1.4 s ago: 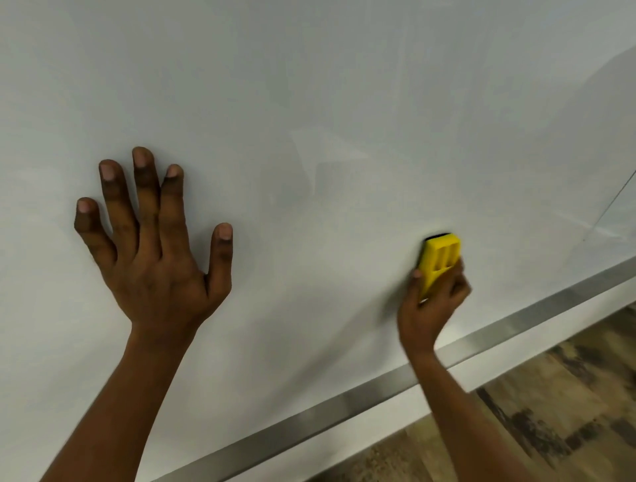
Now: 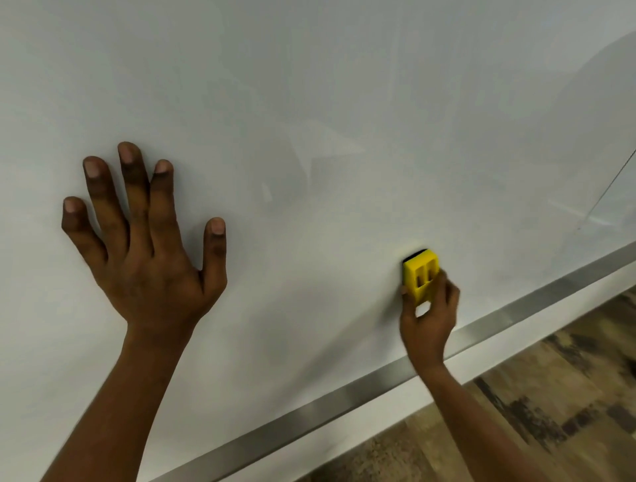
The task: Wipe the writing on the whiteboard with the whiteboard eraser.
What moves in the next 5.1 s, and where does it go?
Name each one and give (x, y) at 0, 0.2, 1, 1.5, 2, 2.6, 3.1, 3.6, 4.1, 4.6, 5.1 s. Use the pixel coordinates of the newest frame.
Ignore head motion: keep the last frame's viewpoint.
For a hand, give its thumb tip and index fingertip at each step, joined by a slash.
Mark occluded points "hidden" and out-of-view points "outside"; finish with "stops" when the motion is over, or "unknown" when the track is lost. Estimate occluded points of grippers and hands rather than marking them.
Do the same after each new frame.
yellow whiteboard eraser: (420, 278) (466, 271) (469, 222) (458, 239) (476, 108) (454, 217) (185, 209) (135, 264) outside (171, 50) outside
left hand: (202, 216)/(143, 166) (203, 215)/(141, 164) (202, 215)/(139, 162) (201, 216)/(140, 162) (202, 216)/(137, 164) (204, 214)/(142, 159) outside outside outside outside outside
right hand: (406, 288)/(432, 271) (457, 264)/(474, 264) (456, 217)/(487, 214) (448, 231)/(471, 236) (450, 108)/(493, 112) (447, 205)/(467, 220) (185, 234)/(215, 175) (156, 275)/(146, 233) (133, 16)/outside (158, 84)/outside outside

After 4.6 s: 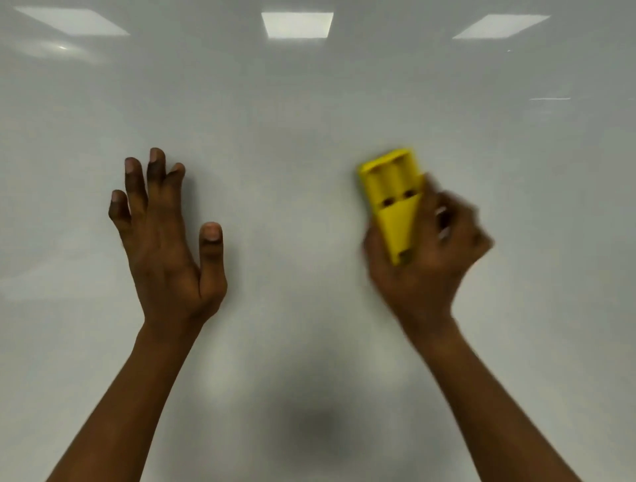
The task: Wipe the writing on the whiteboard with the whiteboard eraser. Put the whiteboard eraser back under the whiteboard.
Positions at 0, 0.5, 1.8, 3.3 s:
yellow whiteboard eraser: (396, 206) (311, 145) (328, 272) outside
left hand: (201, 213)/(167, 166) (197, 219)/(175, 166) (289, 290)/(255, 239) outside
right hand: (381, 221)/(433, 184) (302, 172)/(346, 115) (370, 286)/(391, 233) outside

